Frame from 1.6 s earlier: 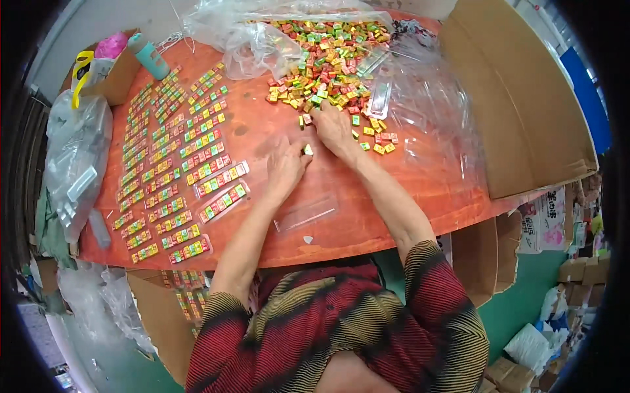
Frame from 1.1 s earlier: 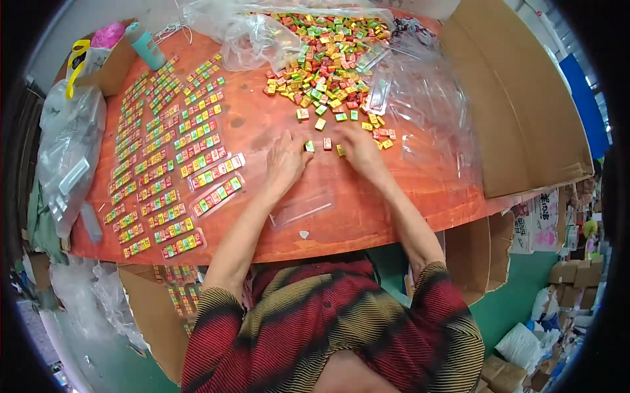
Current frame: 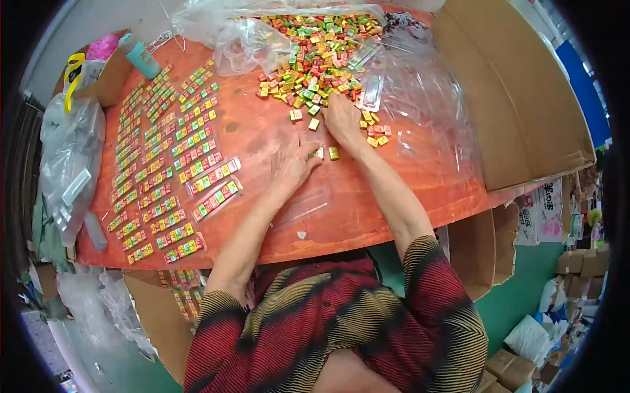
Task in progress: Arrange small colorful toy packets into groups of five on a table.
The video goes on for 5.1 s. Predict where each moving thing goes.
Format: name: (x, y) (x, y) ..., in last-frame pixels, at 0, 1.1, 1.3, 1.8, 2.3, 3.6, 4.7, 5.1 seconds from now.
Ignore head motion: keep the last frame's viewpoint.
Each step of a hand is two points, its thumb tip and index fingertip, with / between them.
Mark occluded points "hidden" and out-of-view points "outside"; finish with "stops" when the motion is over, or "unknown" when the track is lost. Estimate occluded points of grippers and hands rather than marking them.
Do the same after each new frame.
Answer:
clear plastic tray: (300, 209) (300, 209) (300, 209) (300, 209) (300, 209) (296, 211) (239, 202) (231, 200)
red toy packet: (320, 152) (313, 154) (312, 154) (306, 155) (313, 153) hidden hidden hidden
yellow toy packet: hidden (348, 147) (339, 147) (330, 152) hidden hidden hidden hidden
left hand: (320, 164)/(319, 147) (313, 164)/(315, 145) (313, 165)/(317, 144) (311, 168)/(309, 145) (305, 167)/(307, 148) (299, 232)/(284, 209) (248, 220)/(231, 201) (220, 221)/(214, 198)
right hand: (326, 111)/(335, 105) (346, 156)/(357, 152) (341, 162)/(348, 152) (338, 162)/(341, 148) (328, 161)/(324, 147) (312, 229)/(315, 199) (261, 221)/(252, 195) (258, 225)/(249, 200)

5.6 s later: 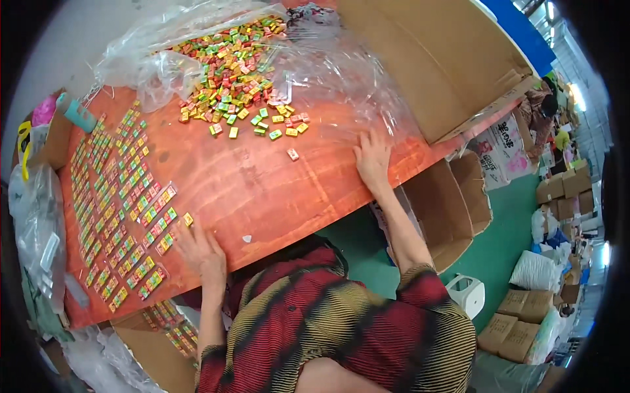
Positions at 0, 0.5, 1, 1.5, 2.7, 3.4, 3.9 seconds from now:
clear plastic tray: hidden (347, 154) (338, 165) (283, 186) (248, 210) (235, 220) (243, 218)
clear plastic tray: hidden hidden hidden hidden (311, 181) (331, 180) (322, 177)
left hand: (208, 235)/(196, 216) (315, 184)/(320, 163) (328, 187)/(329, 179) (289, 203)/(294, 186) (253, 225)/(246, 209) (259, 223)/(256, 211) (234, 141)/(223, 119)
right hand: (358, 147)/(361, 134) (353, 163)/(360, 143) (351, 171)/(358, 153) (349, 167)/(348, 152) (324, 177)/(317, 164) (343, 168)/(342, 164) (273, 135)/(270, 117)

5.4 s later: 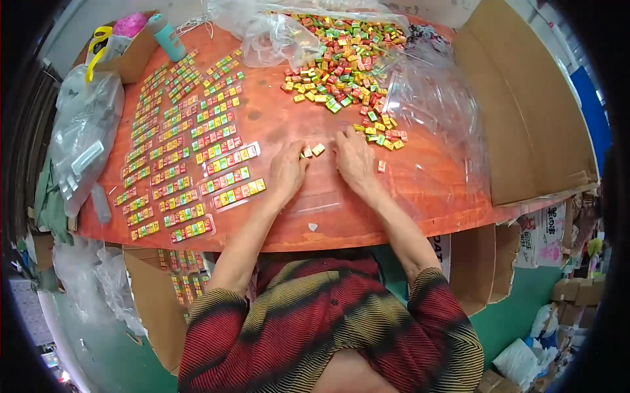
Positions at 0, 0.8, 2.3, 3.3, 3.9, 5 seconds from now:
yellow toy packet: (318, 149) (322, 150) (333, 159) hidden hidden (324, 162)
yellow toy packet: (307, 151) (310, 154) (326, 160) (303, 158) (305, 160) (318, 161)
left hand: (306, 161)/(307, 147) (305, 164)/(306, 142) (323, 171)/(326, 155) (301, 168)/(301, 154) (303, 172)/(304, 155) (318, 173)/(319, 155)
right hand: (339, 148)/(338, 143) (334, 149)/(334, 141) (343, 154)/(341, 148) (323, 157)/(321, 154) (324, 168)/(321, 157) (364, 160)/(361, 151)

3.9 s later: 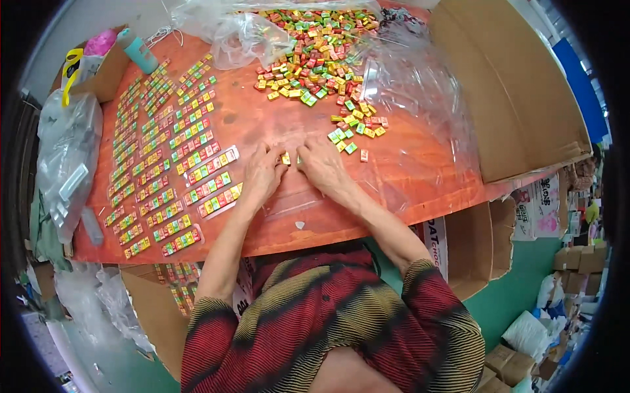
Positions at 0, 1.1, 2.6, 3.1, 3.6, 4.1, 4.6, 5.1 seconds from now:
clear plastic tray: (294, 202) (294, 202) (256, 216) (226, 221) (220, 224) stops
clear plastic tray: (387, 191) (387, 191) (387, 191) (356, 194) (318, 206) stops
yellow toy packet: (285, 158) (299, 157) hidden hidden hidden hidden hidden hidden
green toy packet: hidden (327, 137) (327, 137) (327, 137) (320, 141) (313, 144) (302, 148) (292, 148)
green toy packet: hidden hidden hidden hidden (337, 129) (332, 133) (311, 144) (309, 145)
left hand: (287, 169)/(285, 153) (301, 169)/(301, 151) (282, 237)/(270, 211) (240, 229)/(236, 212) (331, 144)/(330, 126) (308, 157)/(307, 143) (304, 155)/(305, 142) (301, 157)/(292, 144)
right hand: (307, 163)/(303, 152) (347, 151)/(343, 142) (285, 238)/(282, 208) (357, 205)/(353, 193) (344, 135)/(346, 117) (351, 124)/(348, 118) (324, 144)/(318, 137) (328, 130)/(326, 123)

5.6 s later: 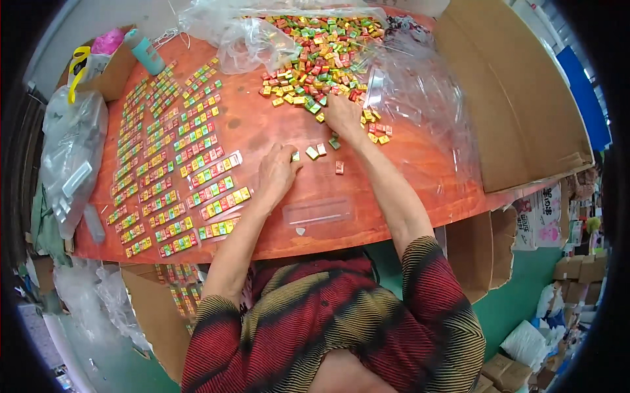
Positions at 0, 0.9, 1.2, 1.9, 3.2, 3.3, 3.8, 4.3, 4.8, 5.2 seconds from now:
red toy packet: (321, 149) (305, 152) (299, 153) (322, 153) (335, 163) (335, 163) (331, 164) hidden hidden hidden
green toy packet: (312, 152) (312, 152) (312, 152) (314, 154) (328, 164) (326, 164) hidden hidden hidden hidden
left hand: (301, 165)/(294, 153) (294, 168)/(286, 155) (301, 168)/(296, 144) (320, 166)/(319, 144) (327, 175)/(327, 157) (326, 175)/(326, 157) (325, 173)/(326, 157) (312, 231)/(306, 209) (312, 238)/(307, 213) (315, 245)/(305, 215)
right hand: (332, 109)/(332, 109) (303, 134)/(305, 132) (319, 154)/(317, 143) (341, 172)/(338, 152) (362, 148)/(366, 144) (356, 157)/(361, 150) (342, 171)/(340, 159) (340, 226)/(337, 206) (337, 242)/(342, 211) (335, 246)/(342, 212)

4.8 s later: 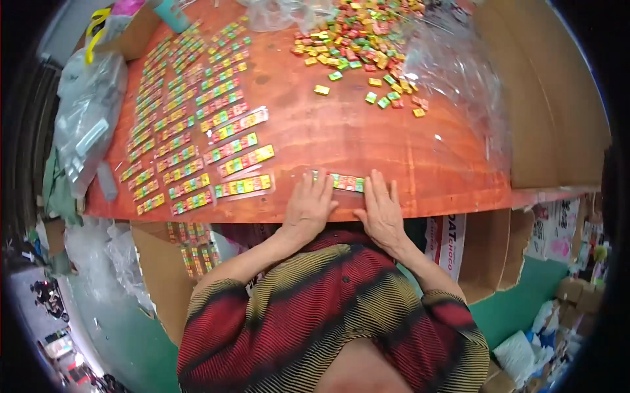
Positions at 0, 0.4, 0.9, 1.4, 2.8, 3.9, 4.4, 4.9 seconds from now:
clear plastic tray: (341, 183) (337, 186) (341, 185) (332, 191) stops
clear plastic tray: hidden hidden hidden (416, 166) (365, 161) stops
yellow toy packet: (322, 89) (322, 89) (322, 89) (322, 89) (341, 110) (345, 109) (341, 108) hidden
left hand: (333, 206)/(331, 178) (335, 213)/(328, 180) (333, 216)/(327, 183) (337, 216)/(337, 184) (354, 137)/(351, 124) (339, 117)/(341, 106) (342, 122)/(337, 112) (344, 125)/(346, 107)
right hand: (358, 213)/(367, 181) (355, 217)/(367, 182) (350, 220)/(369, 182) (415, 172)/(417, 165) (380, 147)/(380, 138) (364, 115)/(367, 101) (349, 113)/(347, 106) (381, 117)/(384, 108)

